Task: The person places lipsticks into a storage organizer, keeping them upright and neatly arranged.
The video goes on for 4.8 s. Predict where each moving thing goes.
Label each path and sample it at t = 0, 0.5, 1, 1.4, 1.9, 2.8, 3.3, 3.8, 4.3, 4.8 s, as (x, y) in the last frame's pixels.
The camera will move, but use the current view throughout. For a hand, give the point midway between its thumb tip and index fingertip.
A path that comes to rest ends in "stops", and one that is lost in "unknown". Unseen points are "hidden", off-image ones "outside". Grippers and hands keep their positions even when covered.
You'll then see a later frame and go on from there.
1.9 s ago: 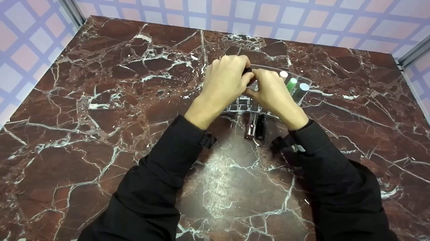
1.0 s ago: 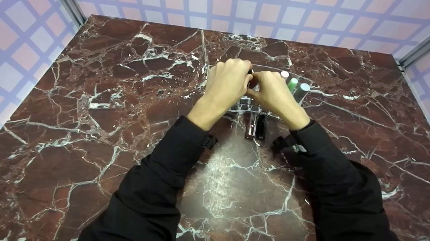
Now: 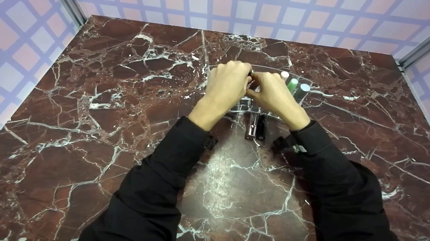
left hand: (246, 75) (246, 73) (245, 73) (245, 73) (244, 68) (254, 99) (259, 115) (262, 125) (261, 126) (260, 129)
right hand: (242, 85) (242, 85) (242, 85) (243, 86) (250, 89) (267, 110) (266, 111) (267, 114) stops

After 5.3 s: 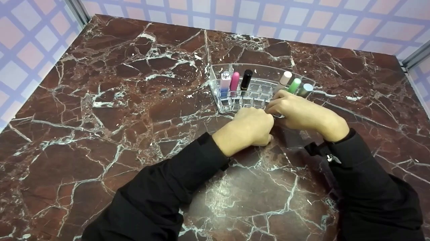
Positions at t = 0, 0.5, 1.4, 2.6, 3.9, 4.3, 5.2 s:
black lipstick with ornate silver top: hidden hidden hidden (274, 114) (270, 105) (268, 97) (271, 94)
left hand: (261, 132) (264, 133) (263, 132) (262, 128) (258, 117) (257, 111) (261, 106)
right hand: (273, 115) (272, 115) (271, 117) (271, 112) (271, 95) (270, 88) (273, 79)

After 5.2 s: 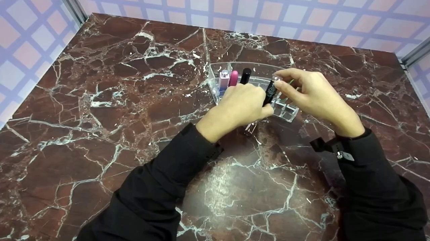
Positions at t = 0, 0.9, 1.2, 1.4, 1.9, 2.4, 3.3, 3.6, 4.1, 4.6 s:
black lipstick with ornate silver top: (270, 92) (271, 94) (271, 92) (271, 92) (270, 87) (269, 85) (269, 81) stops
left hand: (260, 105) (261, 104) (261, 101) (261, 100) (261, 94) (261, 91) (261, 85) stops

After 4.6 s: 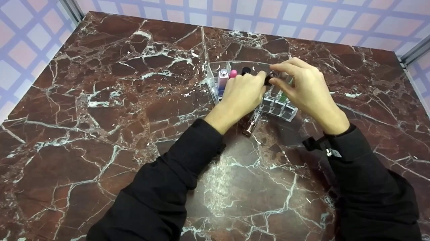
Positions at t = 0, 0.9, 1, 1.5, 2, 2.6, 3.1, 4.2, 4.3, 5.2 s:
left hand: (261, 82) (260, 84) (260, 83) (261, 84) (261, 84) (260, 84) (259, 84) (259, 84) (259, 84) (258, 100)

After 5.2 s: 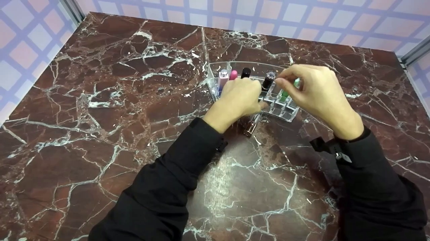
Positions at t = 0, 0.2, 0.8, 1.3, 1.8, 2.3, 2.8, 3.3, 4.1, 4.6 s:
left hand: (258, 100) (256, 104) (256, 108) (250, 110) (249, 111) (249, 111) (247, 111) (246, 113) (248, 108) (252, 101)
right hand: (276, 79) (273, 85) (267, 120) (260, 129) (259, 131) (259, 134) (260, 136) (260, 136) (260, 135) (261, 129)

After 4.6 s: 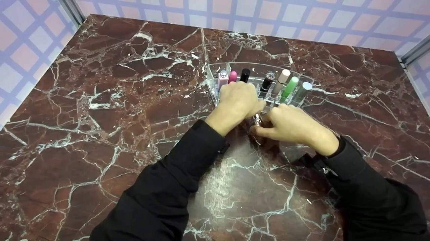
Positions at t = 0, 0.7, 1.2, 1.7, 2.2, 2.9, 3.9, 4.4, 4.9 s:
metallic rose-gold lipstick: (256, 120) (257, 110) (257, 99) (259, 76) stops
left hand: (252, 102) (255, 89) (254, 81) (254, 75) (255, 74) (255, 76) (257, 71) (257, 71) (256, 75)
right hand: (261, 129) (262, 116) (253, 106) (264, 92) (262, 87) (260, 86) (262, 84) stops

